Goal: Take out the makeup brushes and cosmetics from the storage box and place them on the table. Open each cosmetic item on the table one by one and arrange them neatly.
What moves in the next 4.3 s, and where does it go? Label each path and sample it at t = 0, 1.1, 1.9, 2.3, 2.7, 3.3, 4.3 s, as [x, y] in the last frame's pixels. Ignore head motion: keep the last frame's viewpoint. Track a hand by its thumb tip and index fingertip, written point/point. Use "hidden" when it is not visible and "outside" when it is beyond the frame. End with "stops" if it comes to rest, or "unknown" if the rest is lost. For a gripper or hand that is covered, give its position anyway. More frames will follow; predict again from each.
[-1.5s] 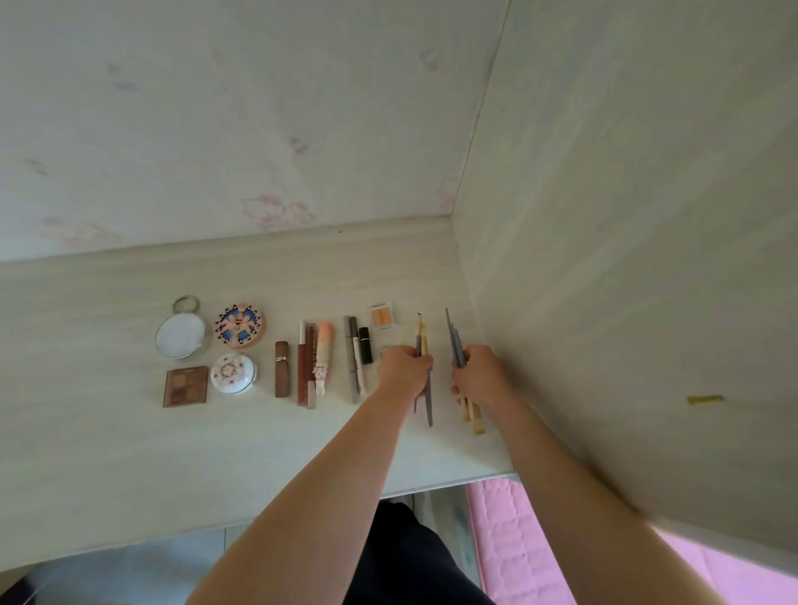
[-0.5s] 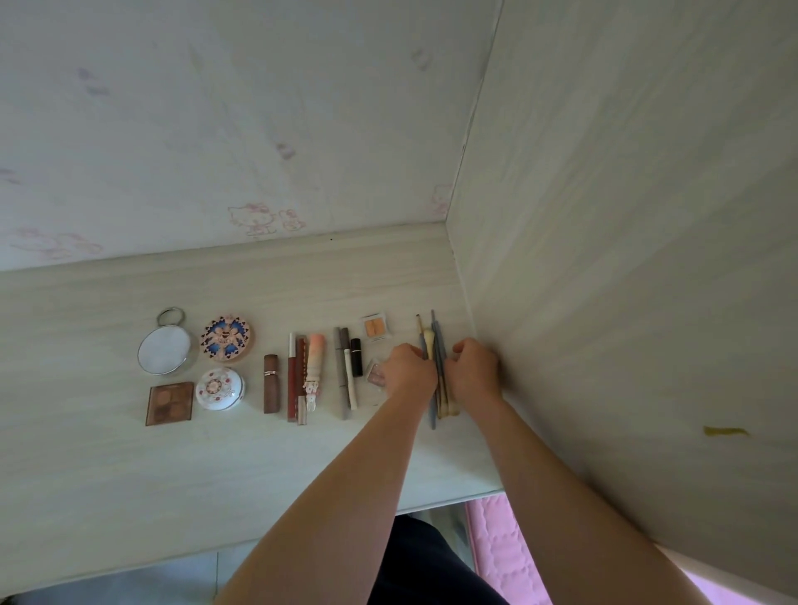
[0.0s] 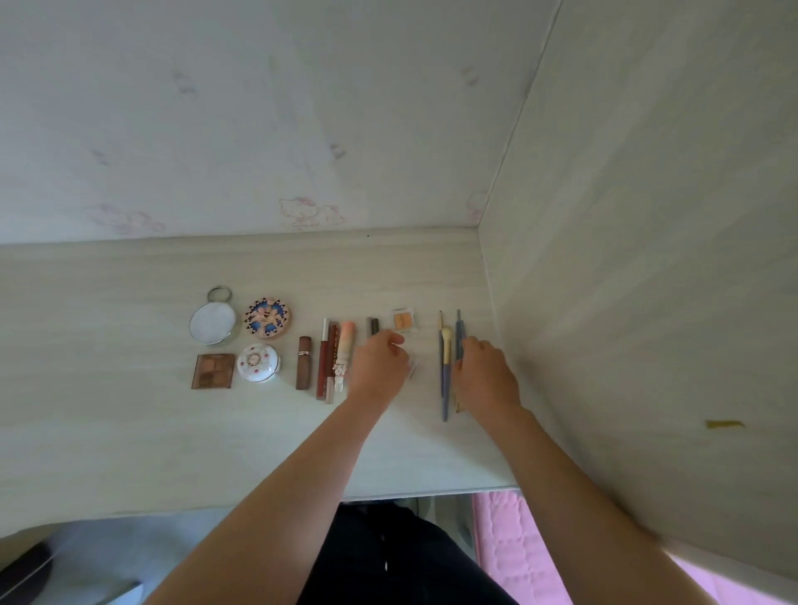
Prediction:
bunch of blue and gold makeup brushes: [460, 349] [447, 360] [447, 360] [447, 360] [447, 360] hidden hidden
silver round compact with ring: [212, 323] [212, 323] [213, 320] [210, 322] [179, 330] [62, 315] outside
left hand: [392, 348]/[402, 339] [166, 341]/[179, 333] [204, 322]/[204, 312] [207, 328]/[206, 312] [175, 328]/[172, 320] [63, 339]/[65, 296] [14, 411]/outside
right hand: [462, 357]/[465, 349] [257, 354]/[259, 333] [203, 334]/[241, 299] [200, 337]/[236, 303] [193, 314]/[193, 301] [88, 294]/[88, 298] outside

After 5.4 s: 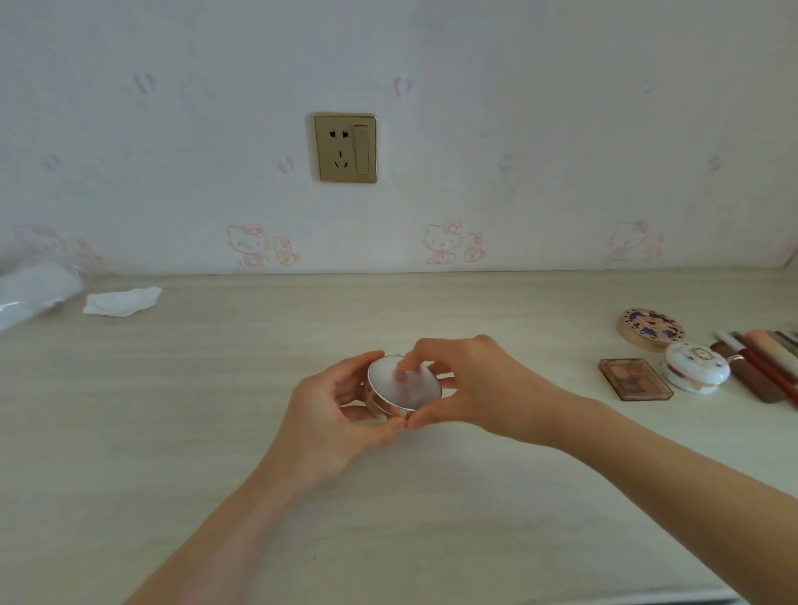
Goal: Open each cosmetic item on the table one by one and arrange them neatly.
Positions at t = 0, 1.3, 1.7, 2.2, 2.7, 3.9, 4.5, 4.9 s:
silver round compact with ring: [401, 385] [410, 383] [402, 406] [405, 414] [409, 408] [404, 408] [373, 335] [353, 307]
left hand: [407, 432]/[385, 355] [414, 442]/[398, 353] [416, 460]/[401, 368] [413, 458]/[381, 363] [401, 445]/[409, 433] [397, 439]/[385, 396] [365, 356]/[365, 332] [344, 323]/[341, 305]
right hand: [399, 425]/[397, 373] [421, 339]/[397, 329] [410, 367]/[390, 355] [405, 370]/[394, 373] [408, 351]/[393, 352] [410, 442]/[435, 363] [382, 346]/[394, 302] [360, 315]/[375, 279]

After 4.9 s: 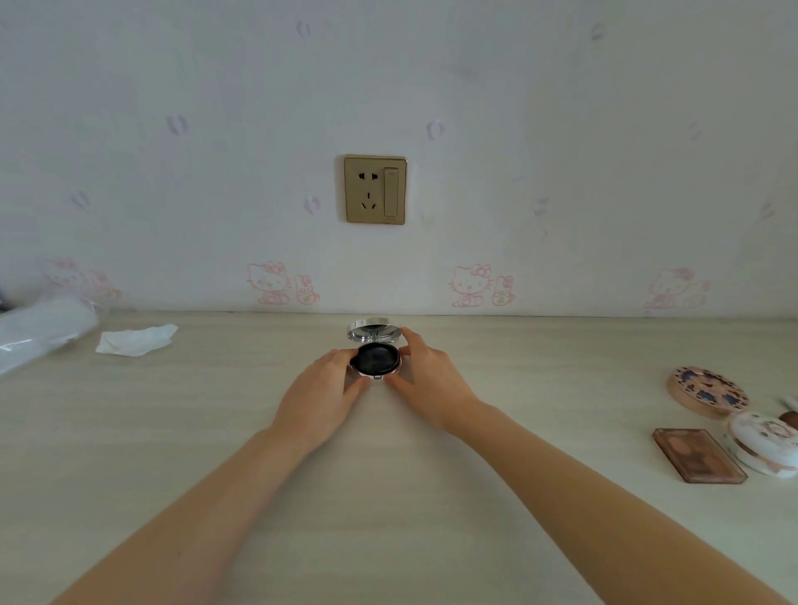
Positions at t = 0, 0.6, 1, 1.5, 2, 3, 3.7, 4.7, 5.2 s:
rose-gold compact with blue pattern: [707, 390] [707, 390] [707, 390] [707, 390] [706, 388] [684, 354] [523, 419] [447, 431] [441, 445]
left hand: [367, 374]/[364, 353] [358, 363]/[349, 342] [460, 387]/[456, 359] [657, 410]/[640, 386] [708, 389]/[657, 384] [681, 355]/[672, 325] [536, 450]/[521, 390] [452, 460]/[442, 399] [418, 427]/[443, 417]
right hand: [385, 365]/[401, 325] [396, 363]/[405, 329] [512, 395]/[507, 356] [737, 397]/[726, 385] [726, 376]/[765, 398] [696, 350]/[704, 330] [534, 412]/[521, 402] [465, 419]/[454, 408] [421, 470]/[422, 393]

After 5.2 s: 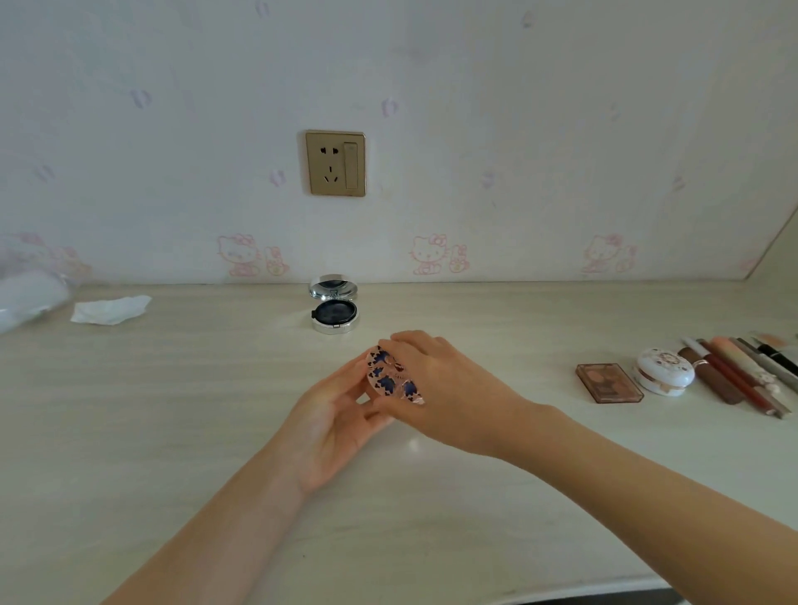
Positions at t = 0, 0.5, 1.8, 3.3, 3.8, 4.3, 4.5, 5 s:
rose-gold compact with blue pattern: [394, 377] [392, 368] [401, 392] [398, 394] [399, 394] [398, 345] [395, 328] [387, 308]
left hand: [373, 361]/[396, 355] [368, 354]/[396, 354] [382, 386]/[384, 372] [373, 421]/[377, 397] [387, 427]/[382, 397] [388, 371]/[375, 371] [369, 363]/[367, 350] [357, 353]/[360, 337]
right hand: [375, 392]/[377, 335] [373, 403]/[373, 331] [407, 352]/[407, 375] [419, 318]/[414, 294] [397, 417]/[427, 350] [390, 363]/[417, 310] [382, 342]/[412, 299] [378, 325]/[408, 283]

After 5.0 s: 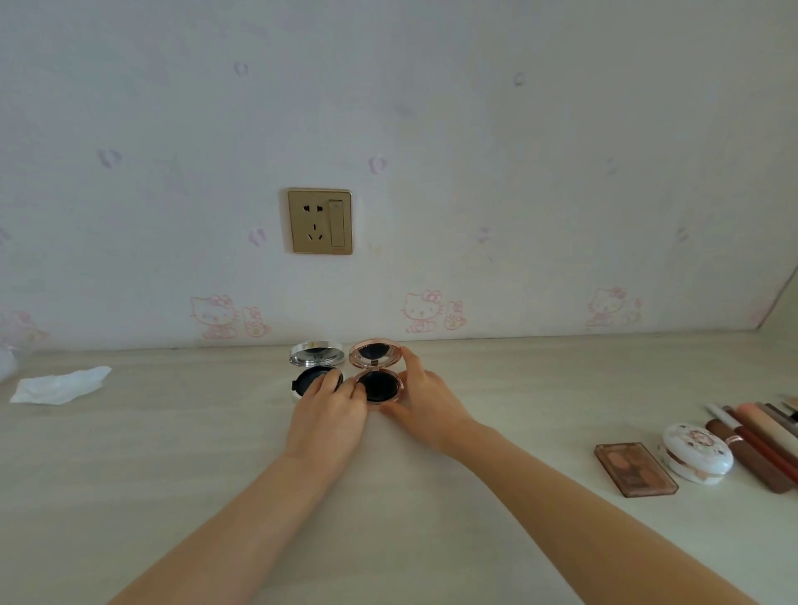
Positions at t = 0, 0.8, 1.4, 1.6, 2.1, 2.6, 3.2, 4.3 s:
white ornate round compact: [697, 453] [697, 453] [697, 453] [695, 452] [691, 451] [686, 439] [630, 410] [438, 476]
left hand: [343, 429]/[346, 411] [349, 425]/[352, 403] [484, 441]/[483, 408] [580, 457]/[573, 411] [705, 482]/[661, 425] [703, 464]/[667, 432] [639, 439]/[613, 374] [425, 508]/[437, 462]
right hand: [366, 398]/[399, 346] [370, 395]/[404, 344] [544, 415]/[538, 366] [639, 423]/[627, 372] [719, 471]/[699, 431] [692, 462]/[687, 437] [638, 436]/[623, 402] [453, 516]/[419, 430]

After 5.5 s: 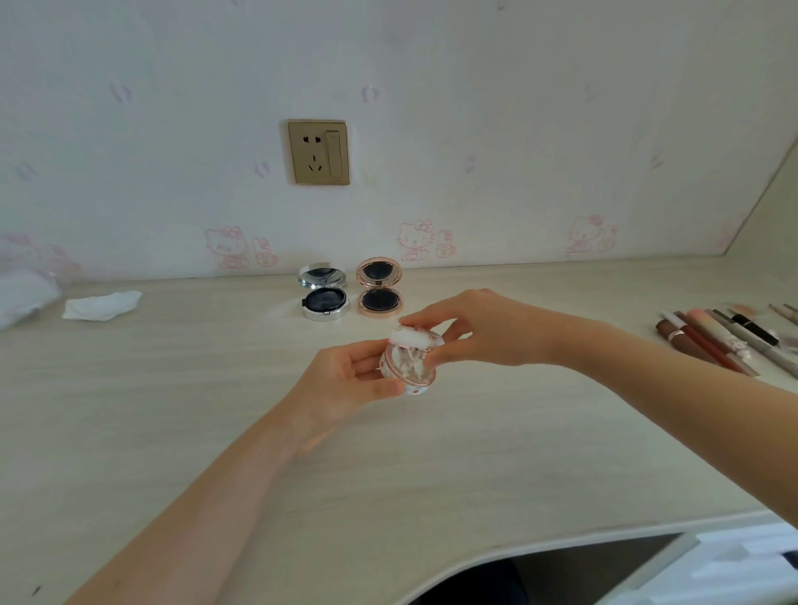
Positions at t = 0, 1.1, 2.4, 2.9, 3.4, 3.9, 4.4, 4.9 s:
white ornate round compact: [410, 359] [408, 379] [409, 376] [435, 323] [440, 299] [430, 287] [426, 281] [430, 279]
left hand: [408, 392]/[411, 345] [412, 407]/[401, 371] [410, 405]/[379, 356] [435, 344]/[428, 322] [441, 313]/[426, 306] [432, 329]/[416, 312] [427, 319]/[415, 301] [453, 319]/[452, 297]
right hand: [423, 360]/[396, 321] [403, 338]/[407, 350] [410, 396]/[428, 334] [435, 342]/[443, 295] [442, 314]/[446, 280] [433, 301]/[438, 267] [432, 295]/[439, 267] [506, 302]/[508, 278]

